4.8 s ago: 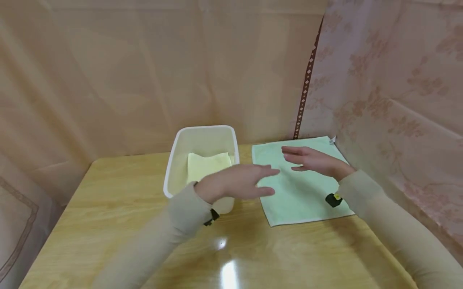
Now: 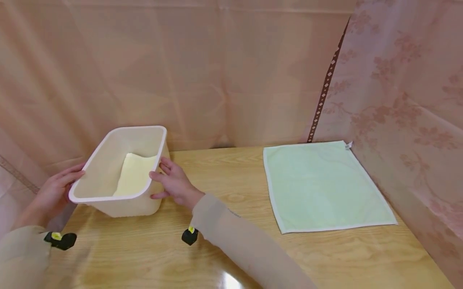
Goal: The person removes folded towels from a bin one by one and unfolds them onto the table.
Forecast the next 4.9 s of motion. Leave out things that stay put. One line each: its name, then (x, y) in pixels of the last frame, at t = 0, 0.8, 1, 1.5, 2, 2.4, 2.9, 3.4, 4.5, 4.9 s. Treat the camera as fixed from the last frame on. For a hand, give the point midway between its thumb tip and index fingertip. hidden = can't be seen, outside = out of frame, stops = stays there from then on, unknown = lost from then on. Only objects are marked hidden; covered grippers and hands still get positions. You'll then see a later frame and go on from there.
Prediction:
left hand: (86, 169) (111, 131) (122, 126) (140, 144) (154, 164) (156, 164) (151, 168) (150, 172) (148, 164) (153, 166)
right hand: (154, 166) (153, 170) (153, 171) (153, 173) (154, 175) (154, 176) (150, 171) (152, 169) stops

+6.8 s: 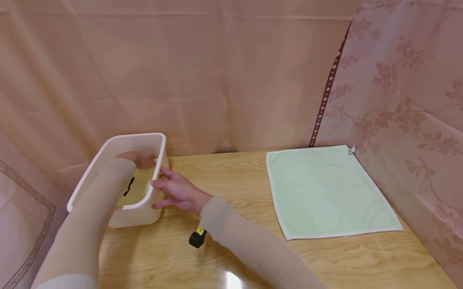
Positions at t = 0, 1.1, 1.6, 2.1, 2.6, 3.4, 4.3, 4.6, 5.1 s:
pale yellow towel: (140, 181) (139, 172) (139, 162) (138, 149) (133, 129) (169, 116) (213, 158) (224, 159) (235, 160)
left hand: (156, 164) (152, 145) (144, 135) (138, 121) (128, 96) (169, 73) (217, 130) (229, 131) (241, 130)
right hand: (152, 174) (152, 174) (152, 173) (151, 172) (157, 166) (206, 119) (233, 141) (238, 138) (247, 142)

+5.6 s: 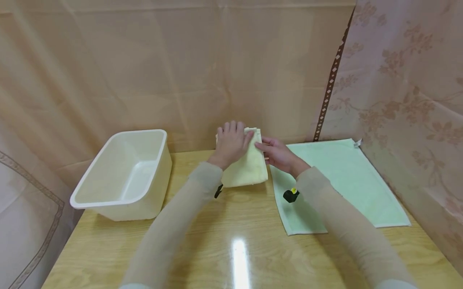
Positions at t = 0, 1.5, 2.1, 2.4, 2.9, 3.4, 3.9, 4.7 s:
pale yellow towel: (243, 159) (246, 162) (247, 163) (247, 162) (247, 162) (244, 165) (237, 168) (233, 168)
left hand: (248, 132) (258, 174) (258, 174) (259, 173) (265, 167) (244, 162) (215, 162) (221, 160)
right hand: (253, 142) (269, 170) (264, 172) (265, 175) (266, 177) (264, 173) unknown

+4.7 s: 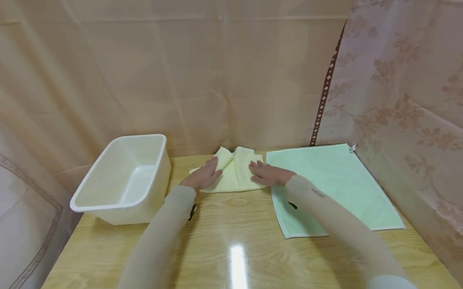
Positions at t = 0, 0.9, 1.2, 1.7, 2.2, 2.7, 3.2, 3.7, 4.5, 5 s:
left hand: (219, 163) (200, 173) (199, 173) (193, 162) (191, 159) (191, 160) (192, 159) (195, 159) (197, 155) (192, 152)
right hand: (251, 171) (253, 173) (253, 173) (258, 158) (252, 156) stops

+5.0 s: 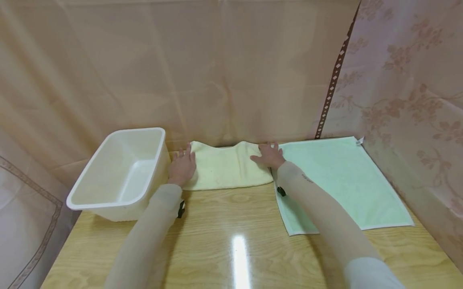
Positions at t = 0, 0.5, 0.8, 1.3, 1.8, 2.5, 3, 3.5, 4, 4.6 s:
pale yellow towel: (226, 166) (223, 166) (224, 169) (227, 168) (226, 168) (229, 171) (226, 175) (226, 179) (225, 179) (226, 191)
left hand: (191, 147) (183, 145) (184, 152) (192, 159) (195, 152) (200, 158) (205, 191) (211, 191) (211, 194) (193, 233)

